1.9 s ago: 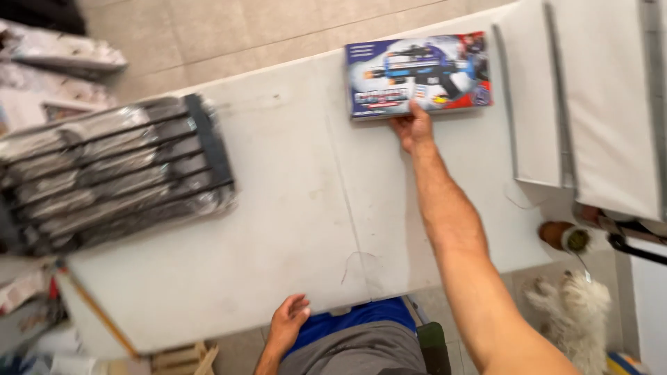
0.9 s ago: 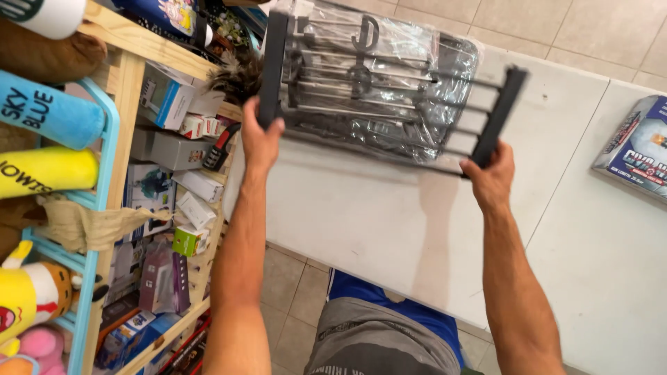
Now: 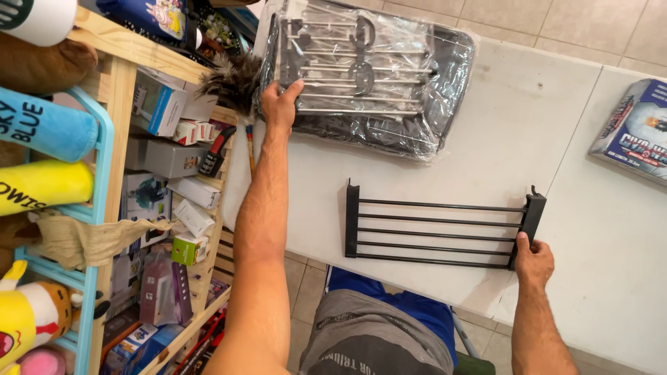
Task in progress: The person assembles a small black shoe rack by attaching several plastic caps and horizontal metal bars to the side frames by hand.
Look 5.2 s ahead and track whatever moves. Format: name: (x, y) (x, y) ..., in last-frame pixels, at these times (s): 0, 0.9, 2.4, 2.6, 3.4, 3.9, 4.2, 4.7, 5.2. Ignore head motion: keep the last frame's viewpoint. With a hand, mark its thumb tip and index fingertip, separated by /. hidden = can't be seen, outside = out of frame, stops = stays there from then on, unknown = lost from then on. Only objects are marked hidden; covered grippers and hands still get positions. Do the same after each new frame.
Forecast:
plastic-wrapped metal hanger with black hooks: (356, 65) (389, 149) (421, 229) (426, 235) (427, 236) (423, 234) (421, 237) (424, 236) (420, 229)
plastic-wrapped metal hanger with white hooks: hidden (334, 63) (334, 63) (334, 63) (341, 68) (322, 74) (301, 111) (433, 253) (425, 247)
left hand: (300, 82)/(299, 81) (329, 136)/(316, 140) (370, 236)/(358, 222) (359, 209)/(351, 202) (301, 76)/(293, 72) (278, 90)/(262, 72) (254, 138)/(237, 115) (375, 256)/(365, 232) (383, 239)/(359, 224)
right hand: (523, 234)/(528, 244) (451, 173)/(461, 160) (462, 242)/(477, 231) (467, 245)/(485, 233) (474, 247)/(494, 238) (476, 235)/(496, 225) (473, 241)/(497, 231) (468, 258)/(474, 246) (462, 237)/(476, 231)

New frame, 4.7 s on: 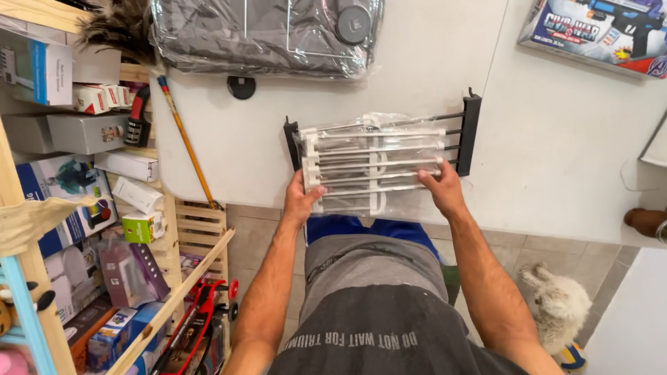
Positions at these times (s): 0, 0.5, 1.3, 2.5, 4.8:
plastic-wrapped metal hanger with black hooks: (375, 161) (374, 161) (378, 234) (257, 264) hidden
plastic-wrapped metal hanger with white hooks: (375, 169) (372, 165) (367, 252) (248, 268) hidden
left hand: (329, 190)/(316, 169) (337, 173)/(311, 165) (339, 262)/(322, 227) (287, 283)/(287, 282) (278, 248)/(284, 233)
right hand: (418, 172)/(423, 160) (413, 156)/(426, 148) (424, 210)/(410, 192) (283, 251)/(279, 242) (212, 227)/(211, 222)

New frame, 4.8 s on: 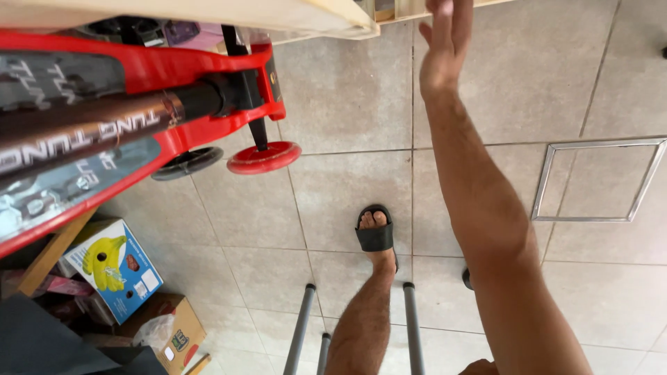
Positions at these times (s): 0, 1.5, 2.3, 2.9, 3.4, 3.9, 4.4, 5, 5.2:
right hand: (444, 7)/outside outside unknown

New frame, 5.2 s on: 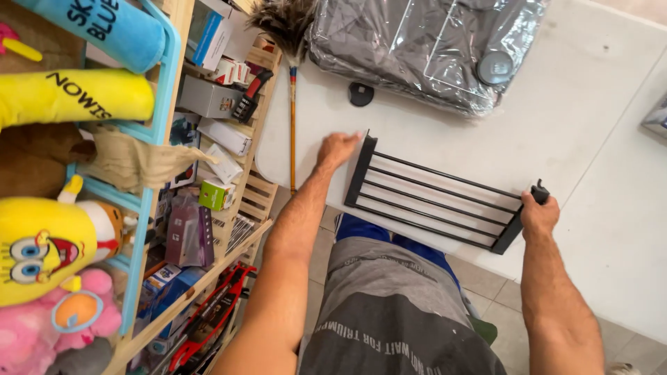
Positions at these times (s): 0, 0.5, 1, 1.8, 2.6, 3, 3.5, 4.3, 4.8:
round black plastic mounting cap: (361, 94) (359, 94) (360, 98) (520, 253) outside outside outside outside outside
left hand: (359, 135)/(351, 147) (360, 113)/(345, 88) (365, 115)/(355, 97) (517, 283)/(516, 240) outside outside/(632, 369) outside/(629, 368) outside outside
right hand: (525, 191)/(533, 196) (528, 196)/(538, 200) (521, 196)/(537, 201) (530, 230)/(506, 205) (584, 313)/(566, 298) (605, 343)/(611, 326) (608, 362)/(648, 334) outside outside

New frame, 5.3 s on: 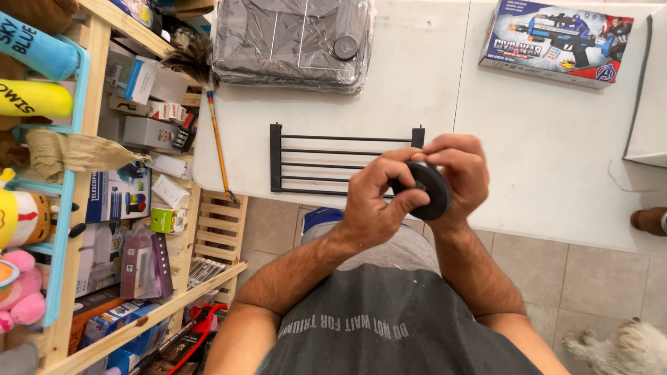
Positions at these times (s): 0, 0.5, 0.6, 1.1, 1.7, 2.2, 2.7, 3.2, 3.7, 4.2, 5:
black five-bar rack: (346, 164) (346, 164) (346, 164) (346, 164) (346, 164) (346, 164) (346, 164) (352, 156) (338, 121) (323, 113) (325, 108)
round black plastic mounting cap: (422, 191) (412, 159) (413, 159) (412, 156) (405, 162) (364, 168) (334, 168) (361, 145) (312, 118) (324, 87) (340, 62)
left hand: (425, 195)/(408, 183) (393, 154)/(396, 137) (393, 151)/(399, 140) (393, 148)/(403, 139) (399, 162)/(399, 153) (359, 169)/(362, 156) (297, 144)/(293, 142) (291, 130)/(281, 135) (273, 116)/(272, 118) (295, 100)/(288, 99) (310, 87)/(307, 81)
right hand: (413, 187)/(435, 156) (428, 161)/(429, 144) (429, 160)/(429, 144) (427, 160)/(431, 144) (413, 165)/(423, 159) (373, 173)/(369, 162) (336, 172)/(341, 171) (361, 146)/(368, 147) (310, 123)/(313, 116) (314, 103)/(328, 90) (326, 101)/(349, 66)

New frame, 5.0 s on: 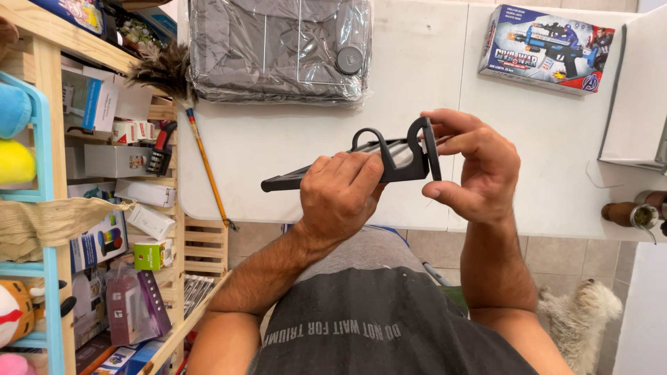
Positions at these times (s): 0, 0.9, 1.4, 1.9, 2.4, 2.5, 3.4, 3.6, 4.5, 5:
black five-bar rack: (370, 158) (377, 152) (377, 142) (388, 141) (423, 146) (436, 153) (460, 171) (458, 160) (415, 144) (466, 147)
round black plastic mounting cap: (431, 149) (454, 160) (441, 165) (436, 176) (460, 156) (488, 170) outside (650, 157) (579, 95) (643, 99)
left hand: (382, 163)/(383, 159) (392, 166)/(396, 162) (385, 159)/(394, 157) (385, 159)/(393, 159) (410, 175)/(417, 160) (429, 196)/(446, 166) (361, 113)/(345, 89) (338, 110)/(332, 112) (312, 150)/(307, 143) (361, 155)/(345, 138)
right hand: (422, 195)/(437, 149) (445, 200)/(460, 152) (424, 205)/(449, 159) (409, 207)/(444, 139) (418, 195)/(447, 161) (430, 200)/(464, 150) (638, 253)/(611, 219) (627, 195)/(585, 157) (530, 161)/(526, 142) (655, 130)/(632, 119)

